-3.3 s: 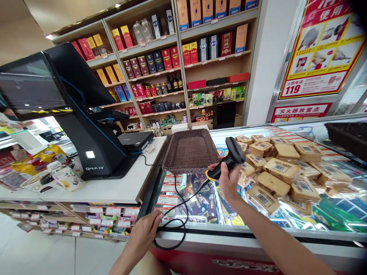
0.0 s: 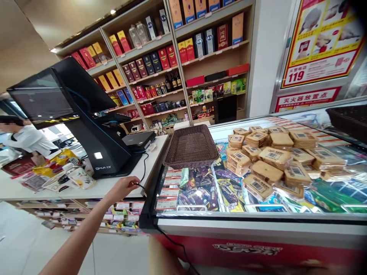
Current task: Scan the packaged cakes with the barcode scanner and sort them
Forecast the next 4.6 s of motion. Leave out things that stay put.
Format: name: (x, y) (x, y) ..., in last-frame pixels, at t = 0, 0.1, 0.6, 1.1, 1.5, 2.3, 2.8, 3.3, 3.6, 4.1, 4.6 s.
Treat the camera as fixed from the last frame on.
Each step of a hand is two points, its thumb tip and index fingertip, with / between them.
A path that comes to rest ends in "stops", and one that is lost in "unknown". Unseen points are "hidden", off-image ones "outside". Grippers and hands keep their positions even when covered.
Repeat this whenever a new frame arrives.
black and yellow barcode scanner: hidden hidden hidden (255, 176) (228, 175) (227, 174) (216, 122) (182, 119) (191, 118) (215, 122) (259, 128)
left hand: (139, 185)/(139, 185) (140, 184)/(141, 184) (118, 155)/(120, 150) (130, 157)/(132, 154) (155, 145)/(155, 143) (185, 115)/(184, 114) (208, 136)/(215, 127) (186, 121)/(186, 127) (191, 117)/(196, 120) (197, 123)/(218, 123) (222, 163)/(223, 153)

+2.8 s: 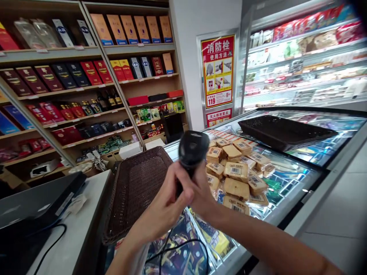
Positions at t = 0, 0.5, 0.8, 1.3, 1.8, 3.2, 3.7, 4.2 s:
black and yellow barcode scanner: (190, 159) (135, 163) (152, 157) (187, 157) (259, 166) outside outside outside
packaged cake with barcode label: hidden hidden hidden hidden hidden (171, 179) (137, 177) (135, 170)
left hand: (189, 188)/(190, 164) (144, 166)/(144, 172) (152, 159)/(158, 156) (164, 166)/(188, 156) (201, 201)/(196, 186) (175, 192)/(166, 178) (143, 179)/(130, 180) (161, 170)/(158, 165)
right hand: (177, 168)/(180, 161) (194, 151)/(198, 147) (185, 150)/(189, 158) (178, 165)/(182, 162) (247, 167)/(237, 159) outside unknown

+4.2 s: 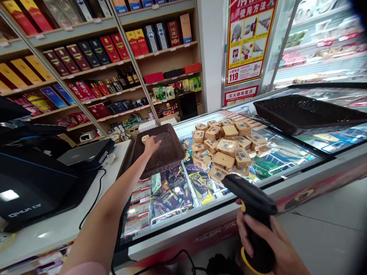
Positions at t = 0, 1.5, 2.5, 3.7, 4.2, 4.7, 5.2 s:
black and yellow barcode scanner: (254, 214) (170, 182) (258, 202) (165, 174) (196, 170) (274, 193) (250, 216)
packaged cake with barcode label: hidden (157, 151) (149, 159) stops
packaged cake with barcode label: hidden hidden hidden (157, 149) (140, 154) (147, 152) (147, 152)
left hand: (164, 139)/(162, 136) (158, 159)/(152, 150) (219, 168)/(206, 152) (160, 156)/(147, 144) (151, 160)/(140, 148) (239, 168)/(221, 149) (200, 172)/(188, 151)
right hand: (247, 212)/(240, 211) (155, 182)/(165, 183) (240, 200)/(245, 210) (154, 170)/(160, 182) (194, 165)/(194, 167) (274, 185)/(263, 184) (242, 215)/(238, 207)

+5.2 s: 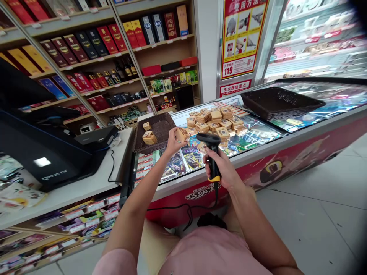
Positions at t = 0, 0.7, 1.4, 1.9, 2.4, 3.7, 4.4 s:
black and yellow barcode scanner: (212, 151) (176, 149) (167, 146) (209, 140) (236, 149) (190, 160) (252, 150)
packaged cake with barcode label: (180, 135) (156, 139) (145, 139) (141, 142) stops
packaged cake with barcode label: hidden (204, 148) (204, 148) (204, 148) (202, 144) hidden (143, 129)
left hand: (188, 143)/(180, 128) (153, 141)/(152, 136) (148, 146)/(142, 134) (172, 138)/(174, 129) (205, 153)/(200, 135) unknown
right hand: (206, 148)/(207, 151) (171, 146)/(174, 153) (162, 148)/(168, 151) (203, 139)/(205, 143) (230, 147)/(232, 154) (185, 161)/(189, 162) (246, 147)/(246, 152)

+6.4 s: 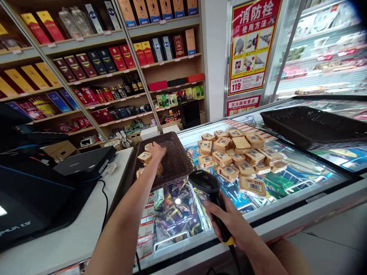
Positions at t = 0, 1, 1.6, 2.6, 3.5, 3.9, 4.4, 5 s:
black and yellow barcode scanner: (212, 199) (312, 239) (255, 237) (183, 167) (278, 198) (240, 205) (213, 204) (224, 186)
packaged cake with barcode label: (252, 186) (235, 178) (209, 176) (162, 144) stops
packaged cake with barcode label: hidden hidden hidden (199, 148) (220, 146) (201, 157) (172, 152) (165, 144)
left hand: (167, 148)/(160, 141) (247, 195)/(250, 182) (204, 188)/(206, 174) (166, 148)/(163, 140) (215, 154)/(212, 141) (199, 166)/(197, 152) (174, 156)/(168, 153) (197, 143)/(195, 140)
right hand: (204, 200)/(209, 202) (299, 240)/(295, 242) (244, 237)/(246, 235) (174, 162)/(181, 167) (269, 195)/(265, 197) (233, 207)/(234, 206) (204, 203)/(209, 205) (216, 184)/(220, 191)

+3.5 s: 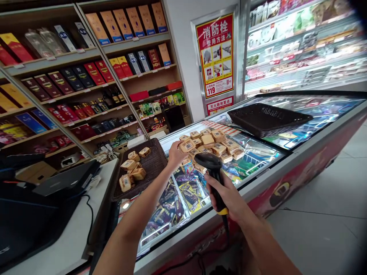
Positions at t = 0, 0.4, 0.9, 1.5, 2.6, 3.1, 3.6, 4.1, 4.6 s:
black and yellow barcode scanner: (213, 176) (188, 185) (175, 190) (186, 176) (183, 208) (160, 226) (169, 203) (173, 183) (188, 179)
packaged cake with barcode label: (187, 146) (172, 158) (153, 157) (148, 151) stops
packaged cake with barcode label: hidden hidden (193, 155) (193, 155) (163, 177) (141, 197) (149, 166) (149, 151) (144, 162)
left hand: (187, 153)/(183, 143) (172, 165)/(169, 153) (154, 160)/(149, 159) (174, 146)/(172, 144) (162, 192)/(163, 164) (138, 216)/(142, 181) (150, 175)/(149, 156) (150, 155)/(150, 147) (189, 152)/(181, 146)
right hand: (204, 174)/(210, 178) (179, 186)/(188, 188) (165, 190)/(175, 192) (179, 175)/(186, 181) (173, 216)/(182, 209) (147, 237)/(163, 227) (159, 208)/(169, 206) (166, 185)/(173, 188) (181, 180)/(188, 184)

